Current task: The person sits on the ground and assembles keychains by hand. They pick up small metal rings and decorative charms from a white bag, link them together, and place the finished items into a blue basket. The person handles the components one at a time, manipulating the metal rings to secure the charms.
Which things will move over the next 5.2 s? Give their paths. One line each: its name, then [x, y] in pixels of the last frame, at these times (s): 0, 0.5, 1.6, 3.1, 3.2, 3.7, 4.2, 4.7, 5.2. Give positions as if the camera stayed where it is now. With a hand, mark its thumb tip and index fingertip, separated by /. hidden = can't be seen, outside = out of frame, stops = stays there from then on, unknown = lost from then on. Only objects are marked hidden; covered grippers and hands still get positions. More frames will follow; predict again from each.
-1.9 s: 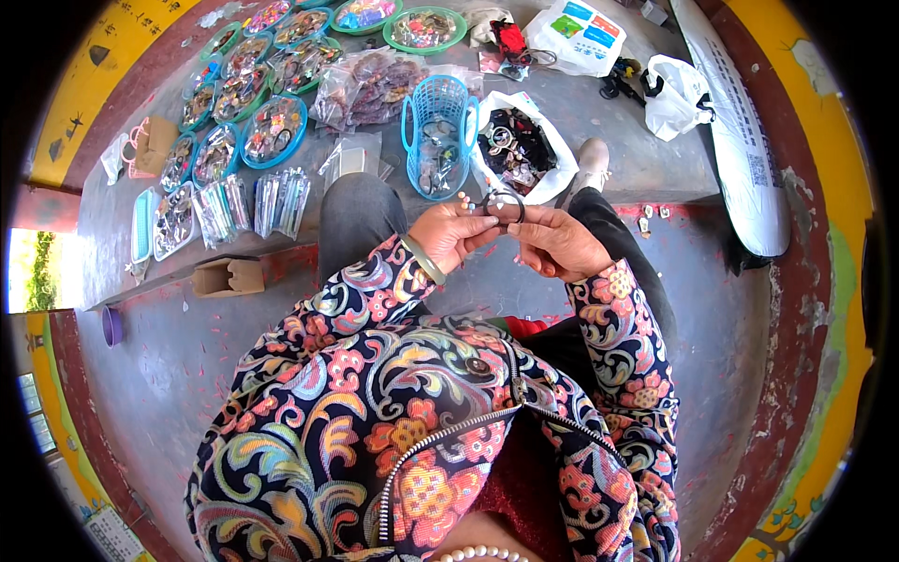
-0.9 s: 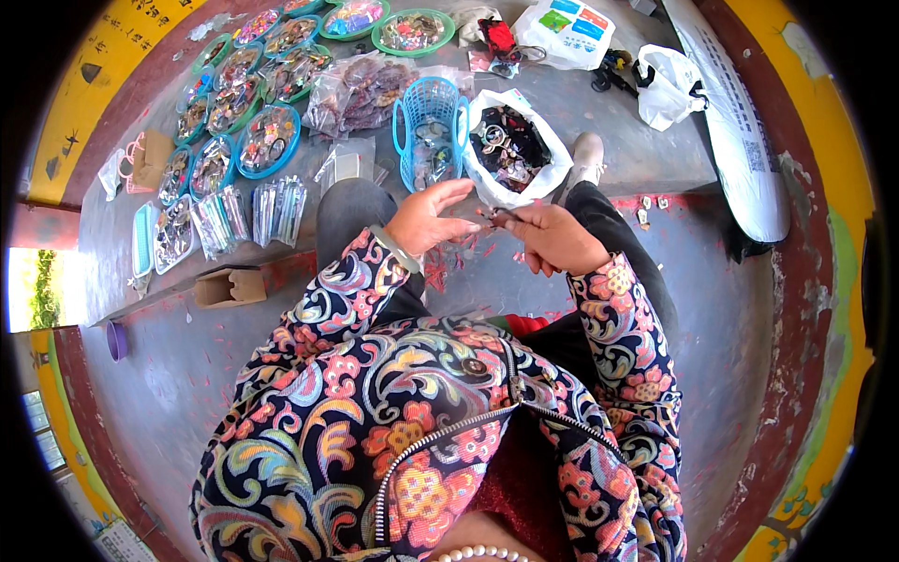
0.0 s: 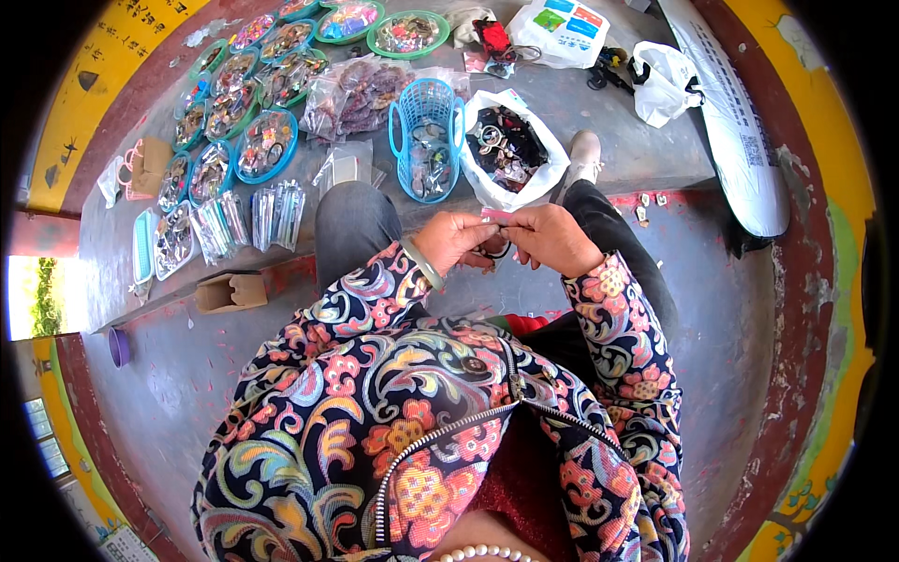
left hand: [491, 226]/[503, 233] [482, 214]/[499, 219] [482, 212]/[499, 205] [476, 204]/[491, 201] [481, 209]/[495, 204] [487, 230]/[499, 217] [488, 235]/[499, 226] [487, 234]/[497, 226] [485, 227]/[497, 220]
right hand: [509, 233]/[507, 235] [508, 227]/[500, 213] [503, 214]/[510, 213] [515, 204]/[516, 189] [509, 211]/[508, 198] [500, 227]/[498, 215] [501, 231]/[499, 222] [501, 229]/[501, 221] [505, 219]/[503, 211]

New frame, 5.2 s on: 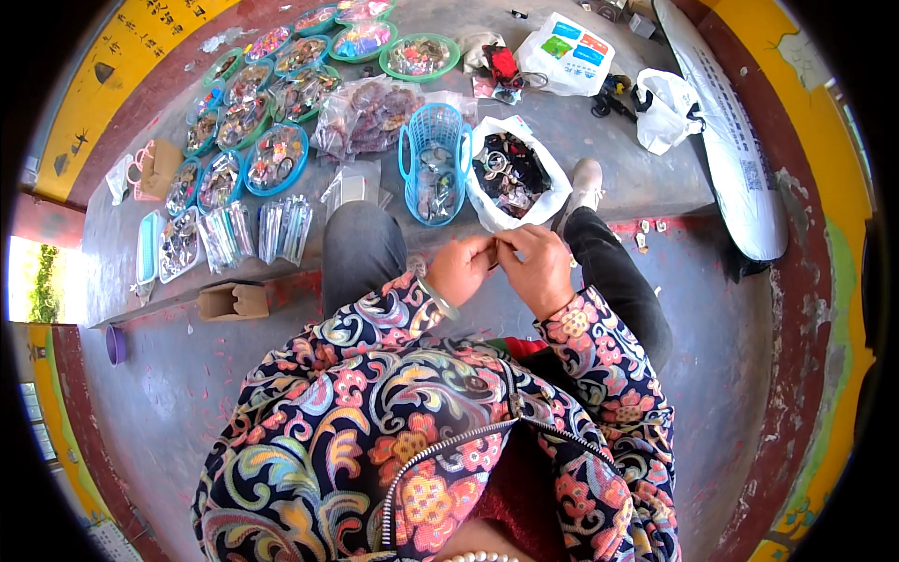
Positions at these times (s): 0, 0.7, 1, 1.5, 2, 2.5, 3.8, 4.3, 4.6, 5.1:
dark beaded hair tie in clear wrapper: [493, 263] [492, 250] [492, 250] [493, 250] [493, 250] [487, 269] [473, 255] [478, 262] [493, 258] [503, 256]
left hand: [488, 252]/[500, 245] [484, 242]/[493, 233] [486, 244]/[495, 230] [492, 258]/[503, 232] [487, 247]/[498, 240] [487, 251]/[500, 244] [450, 227]/[467, 227] [460, 231]/[478, 235] [466, 225]/[489, 226] [471, 227]/[491, 225]
right hand: [508, 244]/[506, 237] [510, 241]/[508, 233] [506, 243]/[503, 235] [506, 246]/[510, 241] [518, 241]/[515, 240] [503, 249]/[506, 240] [687, 238]/[683, 238] [689, 347]/[685, 351] [686, 242]/[677, 234] [518, 249]/[514, 238]

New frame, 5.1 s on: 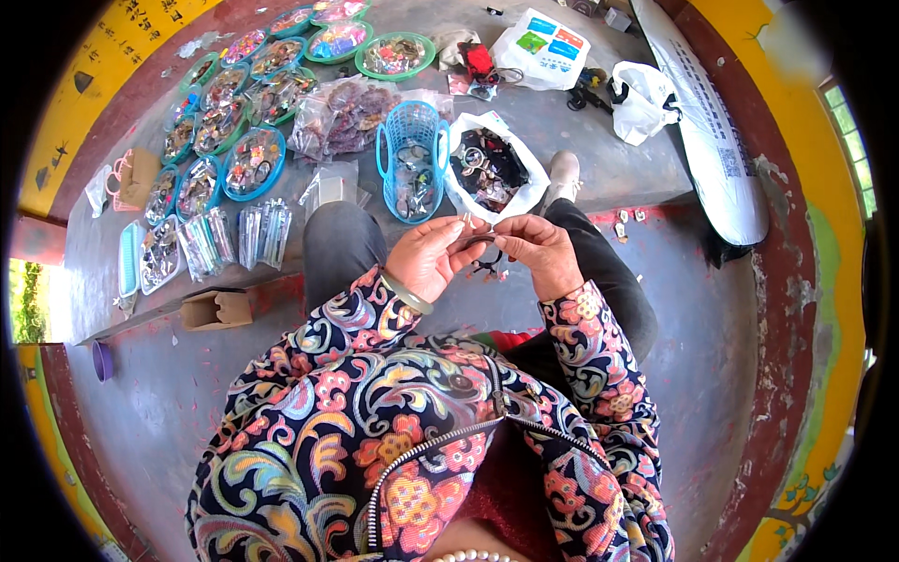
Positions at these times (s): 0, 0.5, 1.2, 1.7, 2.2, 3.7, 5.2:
dark beaded hair tie in clear wrapper: [485, 250] [489, 256] [486, 265] [485, 265] [486, 263] [484, 264] [492, 233]
left hand: [452, 222]/[472, 220] [469, 235]/[483, 231] [466, 239]/[482, 231] [461, 240]/[478, 238] [463, 239]/[478, 234] [473, 241]/[481, 244] [467, 233]/[474, 228]

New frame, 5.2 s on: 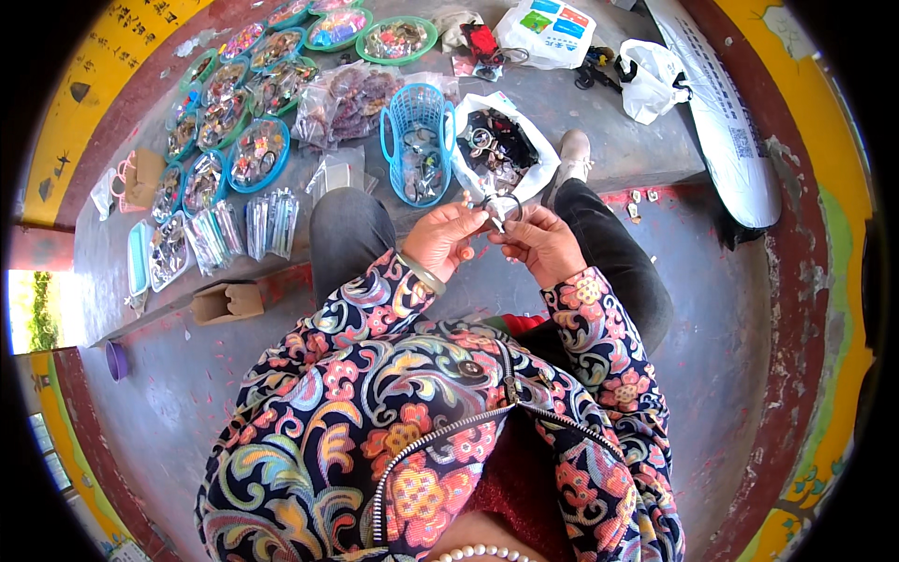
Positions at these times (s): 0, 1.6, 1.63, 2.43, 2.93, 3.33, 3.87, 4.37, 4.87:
dark beaded hair tie in clear wrapper: [501, 214] [496, 249] [496, 249] [499, 239] [495, 239] [494, 245] [494, 242] [495, 242] [497, 249]
left hand: [475, 214]/[482, 209] [485, 232]/[492, 229] [485, 231]/[491, 228] [481, 227]/[491, 219] [477, 224]/[488, 220] [476, 226]/[485, 225] [474, 227]/[482, 226] [479, 233]/[486, 235] [485, 237]/[491, 230]
right hand: [512, 224]/[517, 223] [504, 233]/[501, 236] [504, 233]/[501, 236] [517, 220]/[514, 224] [512, 222]/[509, 224] [507, 226]/[505, 226] [506, 232]/[502, 224] [509, 230]/[504, 219] [505, 229]/[503, 231]

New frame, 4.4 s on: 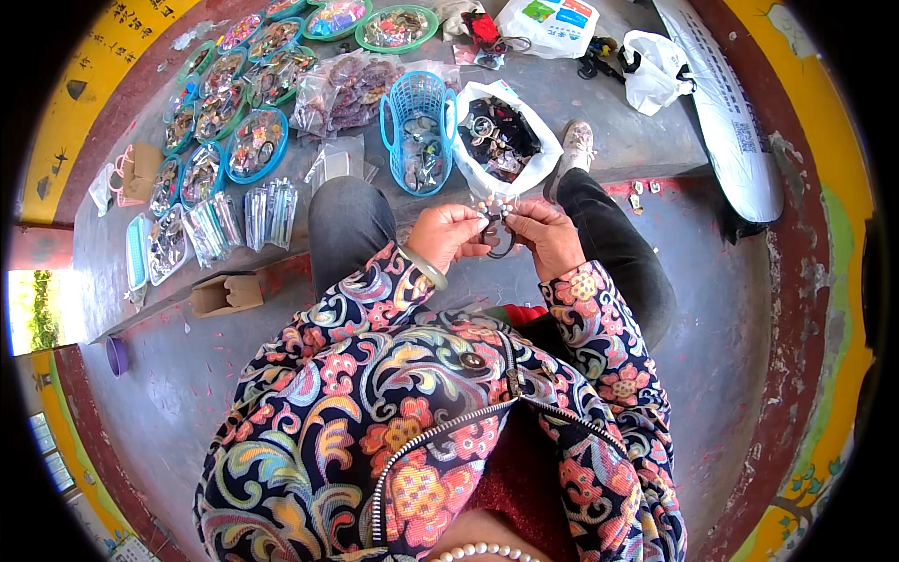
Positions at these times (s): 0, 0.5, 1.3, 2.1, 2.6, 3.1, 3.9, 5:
dark beaded hair tie in clear wrapper: [497, 232] [500, 239] [486, 215] [495, 217] [501, 220] [498, 225] [505, 215] [492, 214]
left hand: [481, 222]/[488, 224] [487, 227]/[493, 219] [465, 202]/[459, 196] [472, 214]/[473, 210] [477, 214]/[479, 214] [480, 226]/[481, 223] [474, 204]/[482, 214] [472, 202]/[477, 203]
right hand: [511, 220]/[506, 209] [508, 219]/[505, 221] [509, 213]/[507, 222] [520, 208]/[517, 206] [523, 207]/[523, 205] [517, 211]/[516, 209] [524, 206]/[521, 210] [503, 221]/[508, 225]

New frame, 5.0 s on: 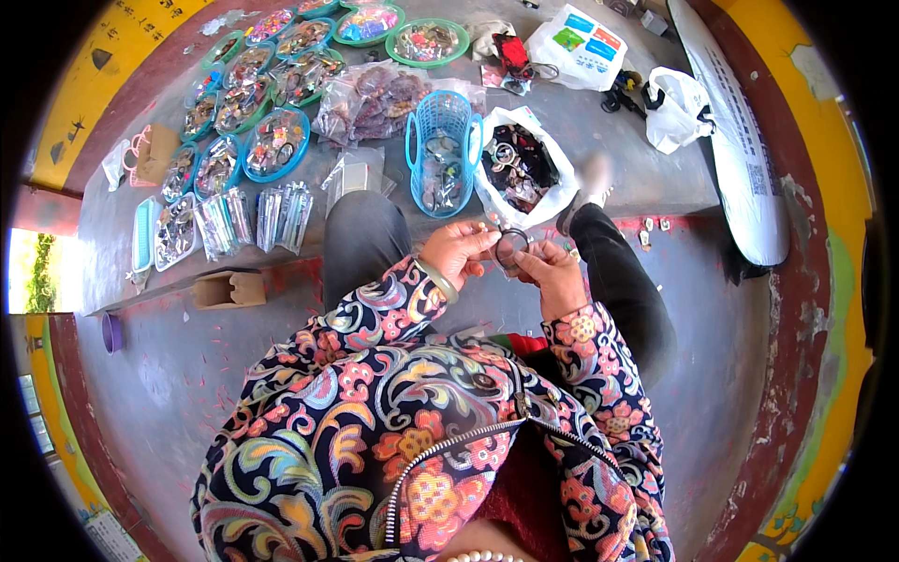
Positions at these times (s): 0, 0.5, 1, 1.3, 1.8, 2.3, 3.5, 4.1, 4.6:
dark beaded hair tie in clear wrapper: [510, 246] [515, 239] [441, 197] hidden hidden hidden hidden hidden hidden
stack of small clear bags with red stripe: [355, 177] [355, 177] [355, 177] [355, 177] [355, 177] [355, 177] [355, 165] [445, 213] [522, 273]
left hand: [492, 233]/[496, 234] [503, 238]/[513, 243] [437, 192]/[438, 190] [431, 184]/[426, 176] [314, 164]/[319, 159] [318, 237]/[322, 238] [354, 180]/[344, 176] [444, 226]/[461, 203] [510, 282]/[519, 260]
right hand: [520, 254]/[525, 258] [525, 271]/[519, 252] [512, 275]/[505, 255] [508, 280]/[501, 266] [502, 303]/[508, 299] [512, 316]/[518, 308] [511, 314]/[519, 307] [514, 260]/[510, 252] [537, 246]/[541, 251]

